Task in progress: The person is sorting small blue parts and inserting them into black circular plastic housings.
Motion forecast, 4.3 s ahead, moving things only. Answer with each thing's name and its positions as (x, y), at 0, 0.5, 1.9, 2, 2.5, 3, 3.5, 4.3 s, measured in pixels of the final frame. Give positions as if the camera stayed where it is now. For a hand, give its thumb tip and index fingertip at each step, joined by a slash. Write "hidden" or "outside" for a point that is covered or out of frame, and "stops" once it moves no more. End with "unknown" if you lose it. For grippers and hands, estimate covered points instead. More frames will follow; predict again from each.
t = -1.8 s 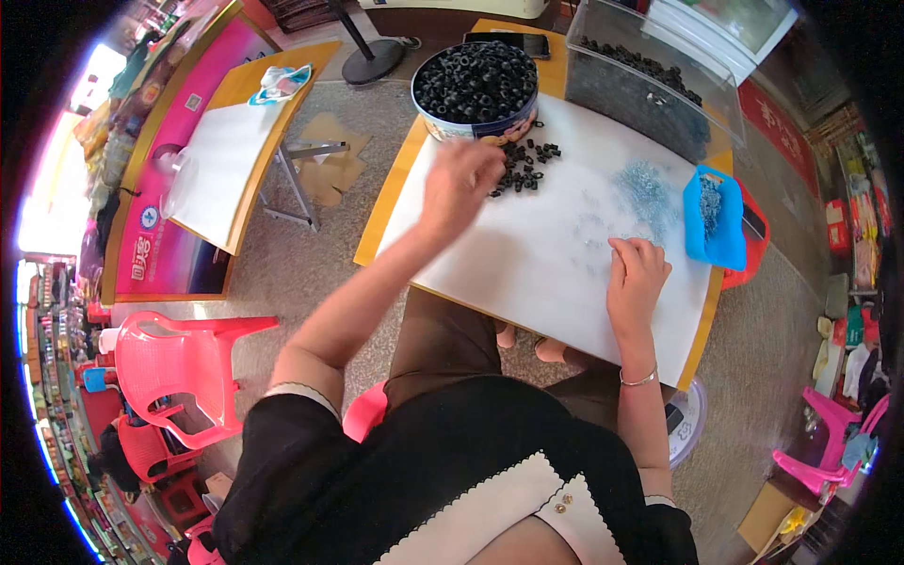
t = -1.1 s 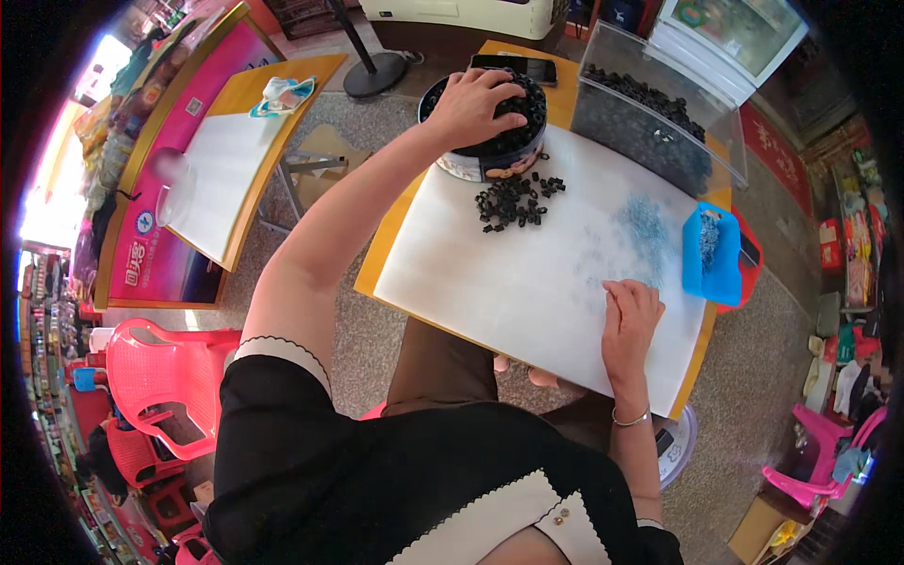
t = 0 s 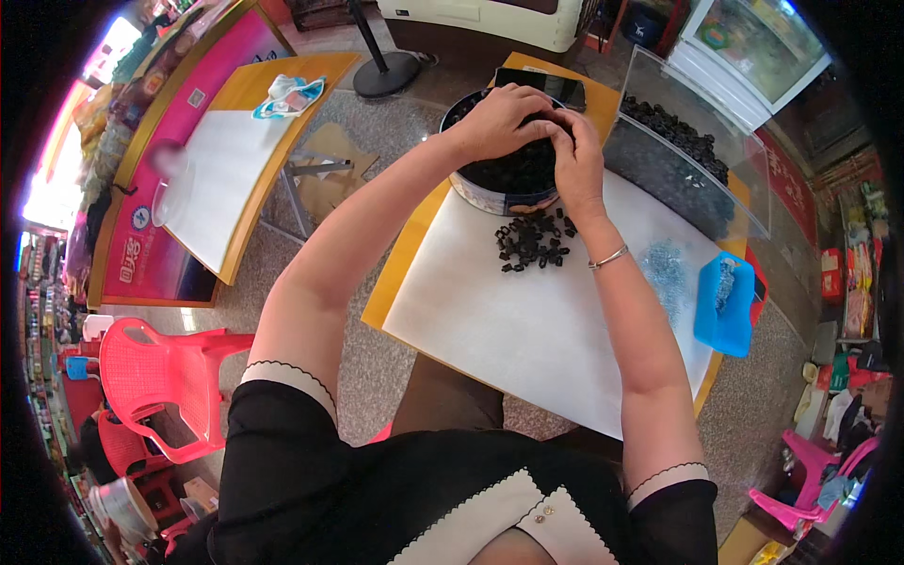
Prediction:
handful of black plastic parts: (538, 124) (546, 132) hidden hidden hidden (570, 206) (571, 237) (552, 236)
left hand: (552, 127)/(551, 113) (559, 145)/(553, 123) (597, 157)/(584, 156) (602, 164)/(587, 163) (590, 212)/(589, 206) (571, 227)/(570, 219) (571, 220)/(569, 210) (500, 264)/(501, 256)
right hand: (553, 127)/(556, 114) (548, 135)/(558, 123) (604, 156)/(588, 148) (605, 160)/(589, 154) (601, 192)/(584, 190) (590, 204)/(578, 199) (600, 218)/(594, 215) (633, 321)/(628, 315)

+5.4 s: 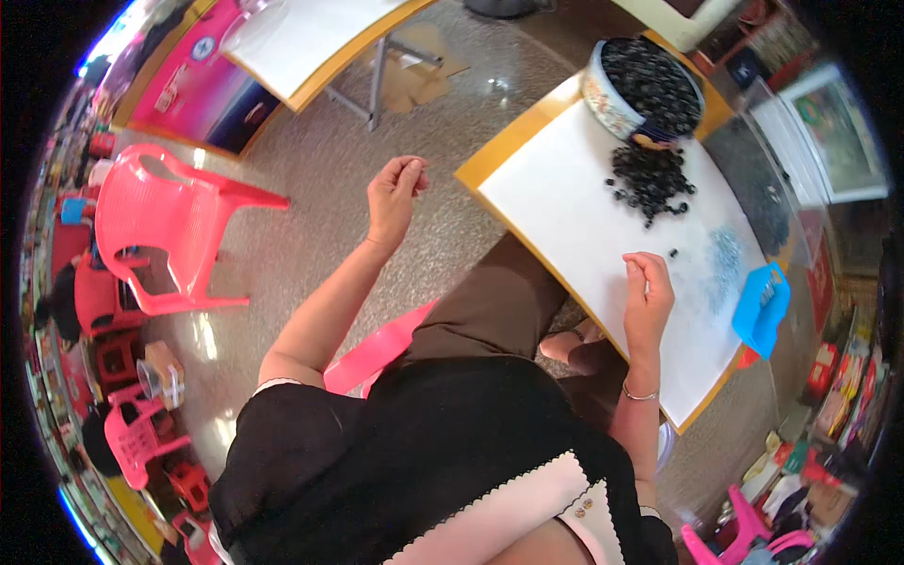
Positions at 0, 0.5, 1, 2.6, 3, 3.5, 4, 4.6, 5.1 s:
black round plastic housing: (685, 208) (685, 208) (685, 208) (685, 208) (685, 208) (685, 208) (675, 239) (658, 281) (640, 297)
left hand: (415, 165)/(425, 166) (384, 307)/(383, 309) (418, 360)/(414, 364) (594, 233)/(595, 229) (650, 236)/(658, 230) (653, 241)/(661, 238) (673, 200)/(672, 197) (648, 271)/(652, 273) (631, 283)/(636, 281)
right hand: (632, 264)/(627, 259) (595, 244)/(586, 238) (588, 233)/(576, 224) (679, 365)/(678, 357) (665, 329)/(663, 322) (672, 301)/(674, 295) (680, 304)/(681, 299) (657, 293)/(667, 274) (644, 311)/(655, 295)

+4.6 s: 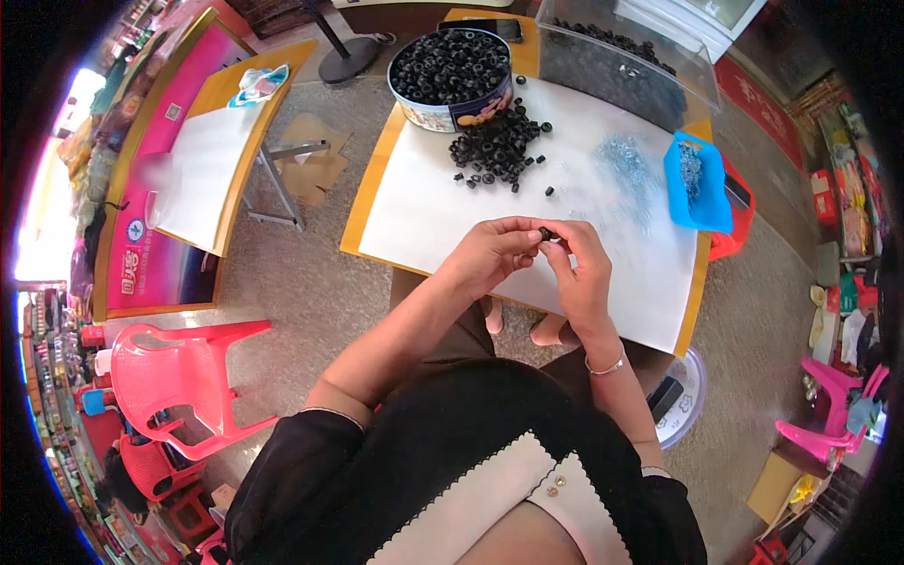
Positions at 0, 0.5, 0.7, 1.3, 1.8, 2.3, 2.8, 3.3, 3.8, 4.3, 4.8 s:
black round plastic housing: (545, 234) (539, 259) (499, 238) (527, 225) (527, 222) (526, 229) (527, 229) (513, 217) (518, 219) (522, 225) (527, 228)
small black plastic insert: (549, 191) (549, 191) (549, 191) (549, 191) (549, 191) (549, 191) (549, 191) (545, 200) (540, 211) (537, 222) (539, 230)
left hand: (535, 231)/(545, 229) (526, 251)/(534, 245) (497, 240)/(505, 230) (521, 225)/(530, 217) (518, 221)/(528, 210) (521, 227)/(528, 219) (519, 228)/(529, 220) (505, 220)/(518, 209) (510, 221)/(519, 211) (520, 228)/(526, 218) (524, 233)/(530, 218)
right hand: (551, 246)/(547, 224) (554, 268)/(553, 249) (595, 249)/(594, 238) (559, 203)/(559, 194) (548, 222)/(549, 212) (539, 232)/(537, 223) (544, 228)/(542, 220) (532, 182)/(531, 176) (542, 212)/(538, 201) (538, 225)/(538, 218) (536, 235)/(539, 227)

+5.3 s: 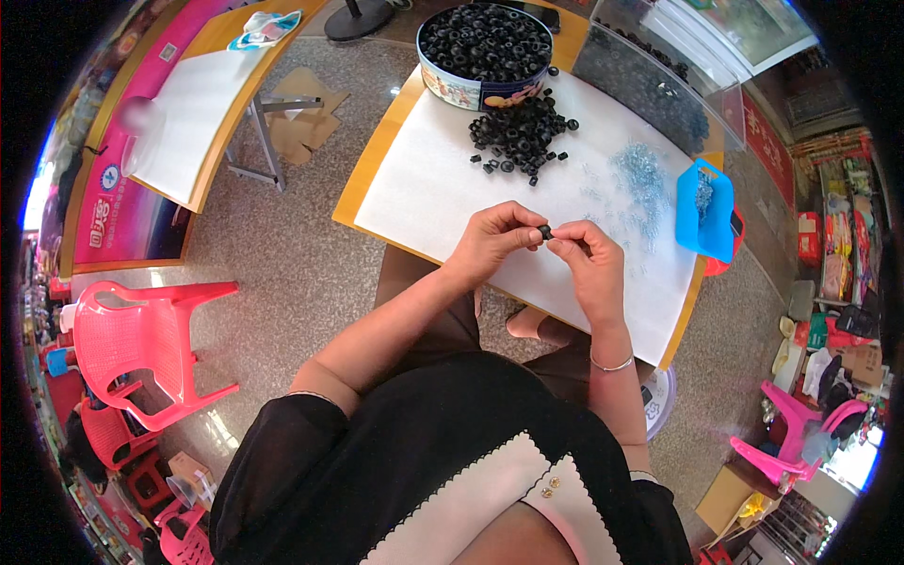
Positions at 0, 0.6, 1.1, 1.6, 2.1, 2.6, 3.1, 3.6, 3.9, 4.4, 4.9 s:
left hand: (538, 234)/(541, 225) (543, 243)/(534, 187) (543, 247)/(544, 195) (541, 239)/(541, 193) (542, 242)/(544, 199) (537, 235)/(548, 208) (536, 226)/(546, 202) (534, 231)/(544, 205) (536, 228)/(548, 204) (533, 222)/(548, 210) (535, 221)/(552, 211)
right hand: (554, 241)/(556, 235) (553, 259)/(539, 231) (552, 261)/(540, 233) (545, 255)/(537, 230) (546, 256)/(538, 229) (539, 250)/(535, 229) (544, 248)/(539, 220) (547, 246)/(541, 222) (568, 227)/(560, 205) (690, 66)/(695, 53) (561, 109)/(559, 103)

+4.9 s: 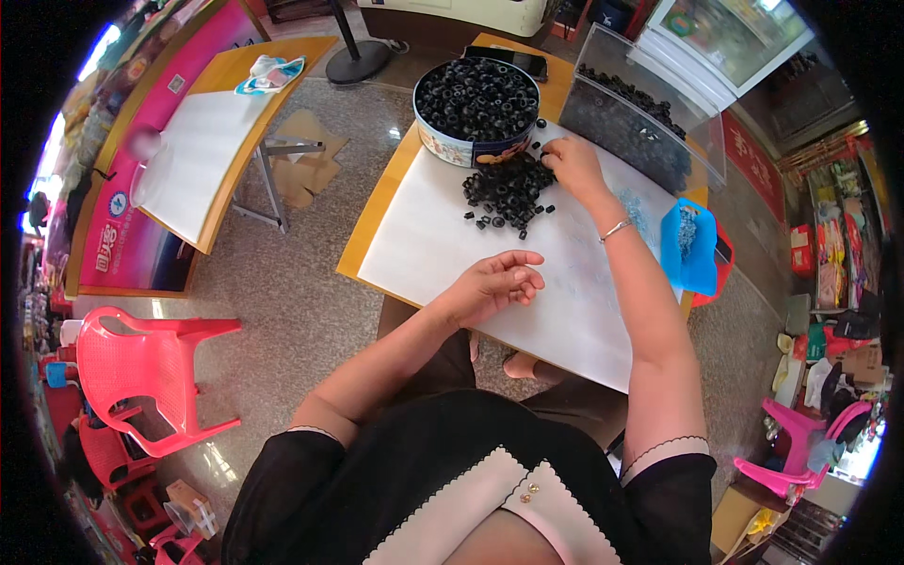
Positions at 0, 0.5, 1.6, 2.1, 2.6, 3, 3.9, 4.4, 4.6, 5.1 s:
black round plastic housing: hidden (537, 242) (525, 266) (512, 259) (519, 265) (526, 267) (523, 263) (521, 260) (523, 261) (527, 265)
small black plastic insert: (549, 209) (549, 209) (549, 209) (549, 209) (549, 209) (549, 209) (546, 208) (543, 244) (535, 262) (532, 269)
left hand: (521, 272)/(538, 261) (512, 257)/(527, 247) (514, 263)/(529, 257) (504, 260)/(516, 250) (511, 264)/(522, 253) (515, 268)/(526, 256) (514, 263)/(526, 255) (512, 260)/(524, 250) (514, 260)/(524, 251) (518, 265)/(525, 256)
right hand: (545, 158)/(544, 152) (540, 251)/(535, 234) (530, 276)/(530, 256) (616, 272)/(621, 257) (557, 286)/(560, 279) (541, 278)/(543, 273) (556, 208)/(552, 200) (547, 250)/(549, 244) (539, 267)/(542, 260) (538, 276)/(539, 268)

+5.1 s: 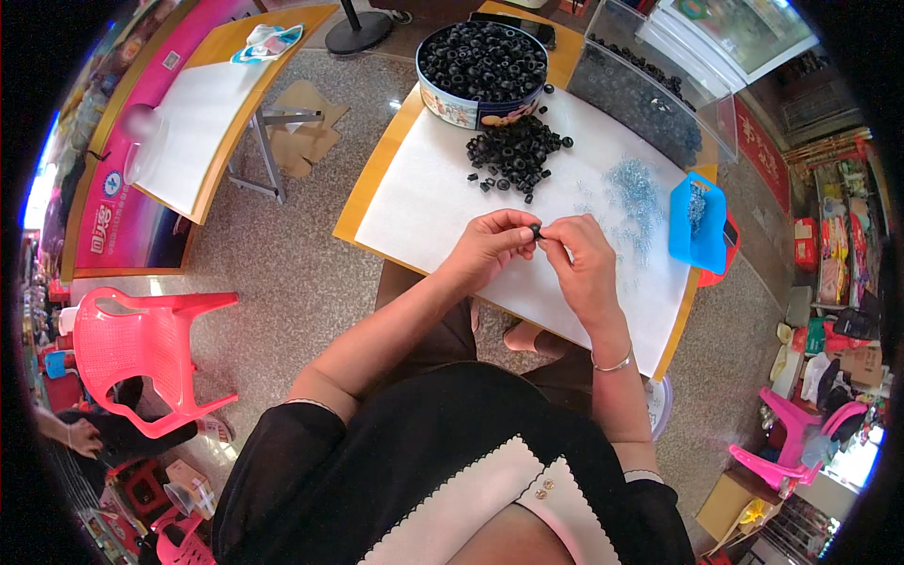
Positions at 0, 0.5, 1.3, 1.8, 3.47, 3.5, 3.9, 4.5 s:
black round plastic housing: (535, 230) (538, 233) (543, 247) (544, 256) (544, 257) (544, 257) (543, 258) (536, 249)
small black plastic insert: (541, 234) (544, 241) (547, 250) (548, 261) (548, 260) (548, 260) hidden hidden
left hand: (526, 231)/(533, 221) (528, 234)/(537, 224) (536, 248)/(542, 239) (536, 254)/(540, 230) (536, 254)/(539, 228) (536, 255)/(539, 224) (537, 259)/(535, 204) (529, 247)/(533, 205)
right hand: (547, 242)/(548, 234) (547, 248)/(548, 240) (549, 259)/(554, 248) (548, 270)/(543, 241) (551, 268)/(547, 241) (551, 269)/(545, 241) (543, 271)/(533, 247) (535, 259)/(527, 236)

